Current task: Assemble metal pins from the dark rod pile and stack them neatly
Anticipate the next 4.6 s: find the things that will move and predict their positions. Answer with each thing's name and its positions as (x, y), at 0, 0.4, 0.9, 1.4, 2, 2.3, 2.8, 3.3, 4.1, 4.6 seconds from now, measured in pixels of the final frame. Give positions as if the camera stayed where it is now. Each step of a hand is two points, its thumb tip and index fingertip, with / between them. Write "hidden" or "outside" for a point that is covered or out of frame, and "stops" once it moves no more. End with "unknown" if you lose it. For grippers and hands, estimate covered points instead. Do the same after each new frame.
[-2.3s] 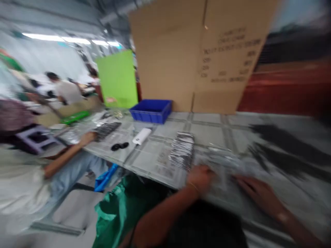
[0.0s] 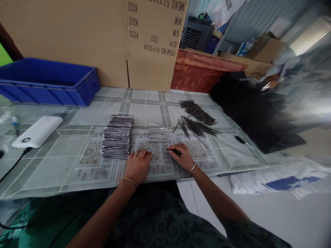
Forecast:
thin dark rod: (172, 149) (170, 152) (133, 145) (125, 124) hidden hidden hidden hidden hidden hidden
silver metal pin: (153, 153) (156, 154) (129, 145) (122, 124) hidden hidden hidden hidden hidden hidden
silver metal pin: hidden hidden hidden hidden (147, 133) (159, 142) (153, 153) stops
thin dark rod: hidden hidden hidden hidden hidden hidden (179, 123) (177, 146) stops
left hand: (148, 158)/(151, 156) (149, 159)/(153, 155) (126, 148)/(122, 135) (113, 140)/(104, 130) (131, 146)/(130, 133) (147, 158)/(151, 156) (151, 156)/(152, 155) stops
right hand: (169, 151)/(167, 150) (167, 153)/(164, 152) (131, 147)/(131, 148) (127, 125)/(126, 124) (150, 131)/(150, 131) (164, 145)/(160, 142) (179, 125)/(177, 124) (174, 148)/(172, 147) stops

